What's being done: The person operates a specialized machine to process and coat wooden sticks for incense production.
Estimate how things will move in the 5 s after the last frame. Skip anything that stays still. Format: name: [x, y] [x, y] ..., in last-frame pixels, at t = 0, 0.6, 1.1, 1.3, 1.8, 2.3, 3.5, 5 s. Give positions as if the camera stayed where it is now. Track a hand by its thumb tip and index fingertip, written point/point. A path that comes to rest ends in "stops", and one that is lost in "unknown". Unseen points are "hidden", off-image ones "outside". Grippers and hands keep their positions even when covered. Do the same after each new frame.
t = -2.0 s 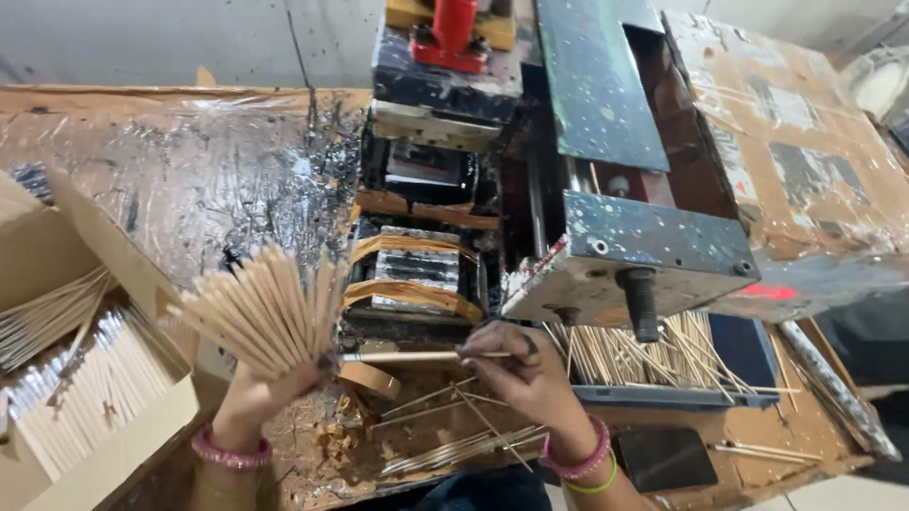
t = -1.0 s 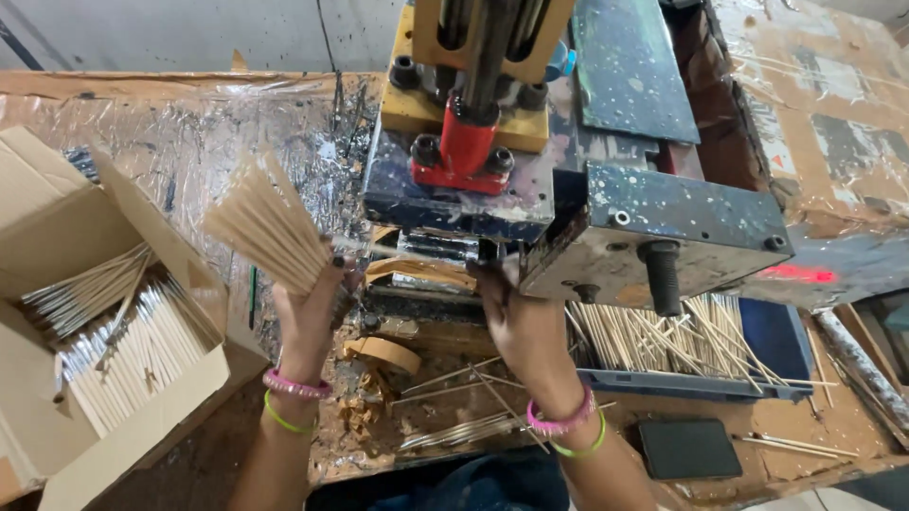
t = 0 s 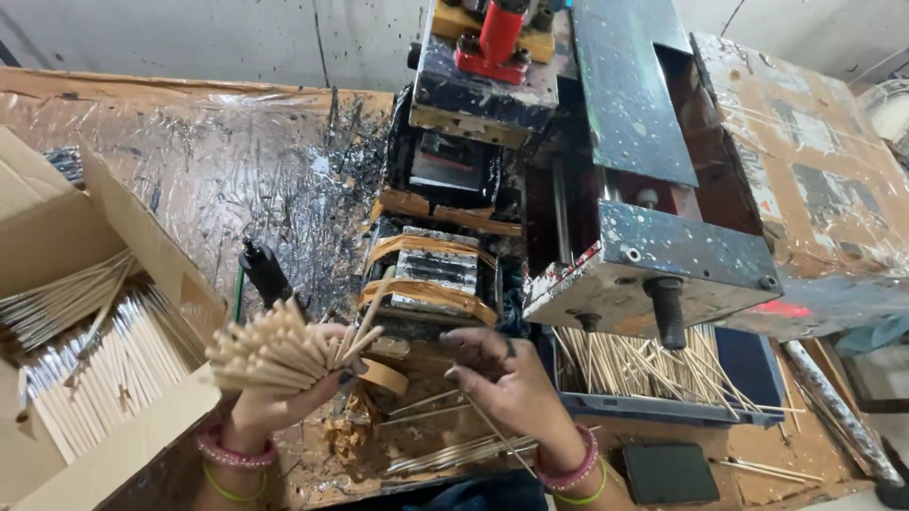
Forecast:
bundle of wooden sticks: [284, 358] [349, 417] [231, 243] [264, 202] [274, 200] [274, 205] [264, 273] [372, 383]
single wooden stick: hidden [425, 371] [386, 274] [400, 257] [409, 261] hidden hidden hidden
left hand: [339, 378]/[344, 359] [361, 399]/[364, 379] [314, 273]/[313, 262] [324, 245]/[322, 232] [336, 248]/[336, 237] [335, 245]/[334, 236] [317, 326]/[322, 309] [375, 415]/[383, 400]
right hand: [457, 373]/[449, 347] [452, 367]/[447, 353] [482, 304]/[444, 277] [482, 298]/[453, 259] [483, 296]/[468, 266] [481, 293]/[481, 278] [469, 345]/[466, 331] [514, 387]/[519, 346]

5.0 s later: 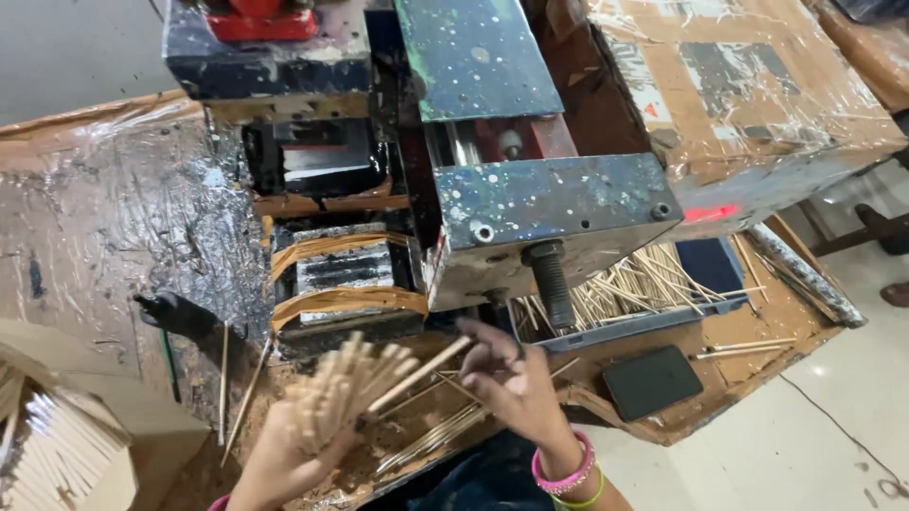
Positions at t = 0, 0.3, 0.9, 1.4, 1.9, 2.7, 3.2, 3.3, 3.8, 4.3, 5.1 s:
bundle of wooden sticks: [338, 395] [151, 340] [169, 234] [151, 322] [325, 380] [261, 445] [194, 355] [164, 342] [160, 235] [167, 236] [146, 335]
single wooden stick: [419, 375] [344, 342] [295, 264] [384, 310] hidden hidden hidden hidden hidden hidden hidden
single wooden stick: hidden hidden hidden hidden [405, 378] [407, 317] [393, 343] [375, 333] [343, 259] [347, 259] hidden
left hand: [349, 426]/[354, 408] [255, 372]/[258, 353] [254, 264]/[256, 256] [249, 336]/[243, 320] [354, 398]/[352, 378] [294, 413]/[293, 411] [301, 352]/[293, 342] [279, 335]/[273, 329] [252, 256]/[254, 249] [256, 257]/[256, 251] [247, 344]/[231, 338]
right hand: [483, 362]/[479, 320] [429, 337]/[417, 327] [437, 275]/[432, 269] [471, 334]/[475, 322] [440, 373]/[430, 345] [494, 319]/[489, 303] [480, 334]/[476, 321] [459, 326]/[452, 322] [436, 285]/[405, 252] [425, 276]/[411, 253] [515, 305]/[515, 289]

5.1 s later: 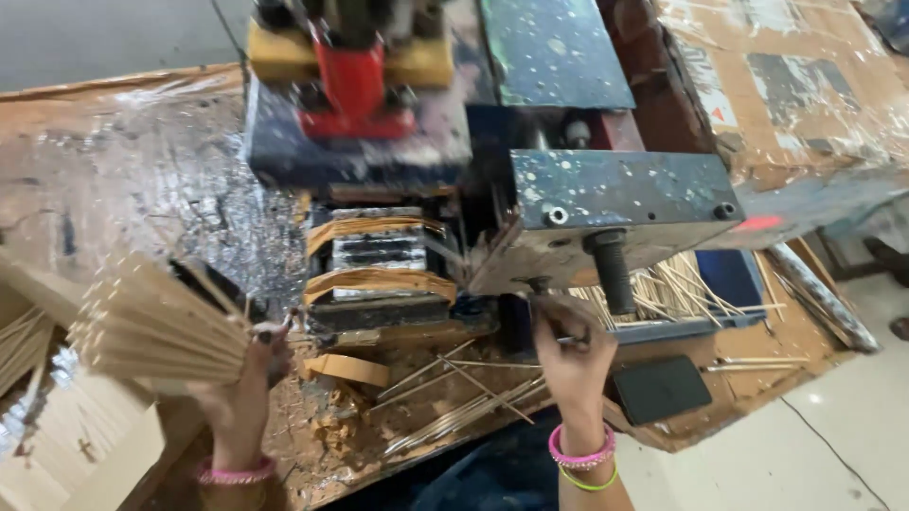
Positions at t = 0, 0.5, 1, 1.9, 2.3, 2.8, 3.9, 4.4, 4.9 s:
bundle of wooden sticks: [163, 326] [351, 356] [201, 222] [186, 336] [370, 380] [207, 209] [285, 387] [193, 243] [222, 222]
single wooden stick: hidden [441, 360] [367, 261] hidden hidden hidden hidden hidden hidden
single wooden stick: hidden hidden hidden hidden [438, 378] [364, 258] hidden hidden hidden
single wooden stick: hidden hidden hidden hidden hidden hidden [377, 358] [356, 272] hidden
left hand: [262, 339]/[246, 333] [363, 400]/[359, 392] [280, 261]/[282, 246] [266, 361]/[267, 358] [377, 407]/[381, 384] [282, 249]/[278, 225] [322, 415]/[329, 406] [289, 273]/[289, 261] [292, 259]/[294, 245]
right hand: [531, 317]/[532, 301] [481, 353]/[474, 332] [448, 285]/[436, 262] [557, 318]/[563, 301] [473, 355]/[468, 323] [449, 284]/[417, 255] [522, 337]/[536, 305] [432, 291]/[414, 263] [457, 286]/[451, 276]

